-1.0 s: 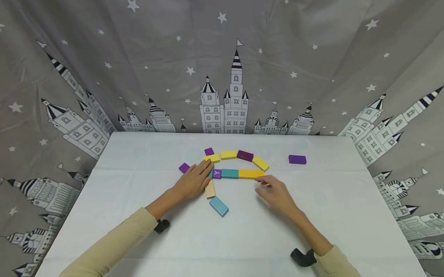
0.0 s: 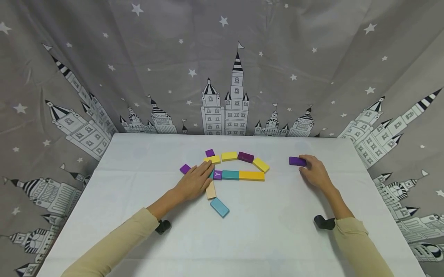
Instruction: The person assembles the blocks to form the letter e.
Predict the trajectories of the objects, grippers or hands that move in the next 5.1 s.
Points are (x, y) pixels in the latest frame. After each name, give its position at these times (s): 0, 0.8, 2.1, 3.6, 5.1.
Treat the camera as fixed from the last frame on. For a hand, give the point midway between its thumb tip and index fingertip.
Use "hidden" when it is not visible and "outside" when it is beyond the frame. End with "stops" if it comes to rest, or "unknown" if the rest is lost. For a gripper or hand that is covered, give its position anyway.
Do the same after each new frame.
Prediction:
purple rectangular block: (298, 162) (287, 168) (241, 207) (240, 212) (240, 212)
right hand: (292, 162) (280, 169) (235, 208) (235, 204) (253, 165)

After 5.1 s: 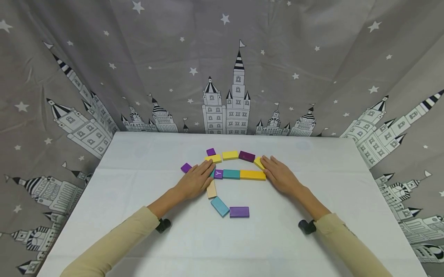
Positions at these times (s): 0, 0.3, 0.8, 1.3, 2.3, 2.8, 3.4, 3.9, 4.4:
small purple square block: (186, 168) (186, 168) (186, 168) (188, 168) (198, 167) (222, 179) (247, 202) (252, 208) (254, 211)

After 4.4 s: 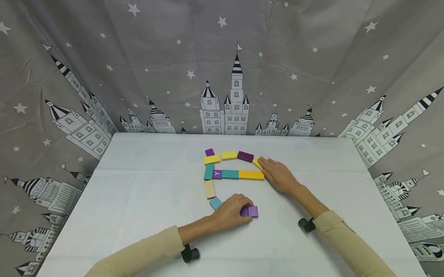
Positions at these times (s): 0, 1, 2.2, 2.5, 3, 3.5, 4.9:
small purple square block: (210, 152) (210, 152) (210, 151) (210, 150) (210, 150) (209, 149) (218, 148)
left hand: (244, 212) (238, 197) (204, 149) (202, 148) (202, 148) (201, 147) (211, 149)

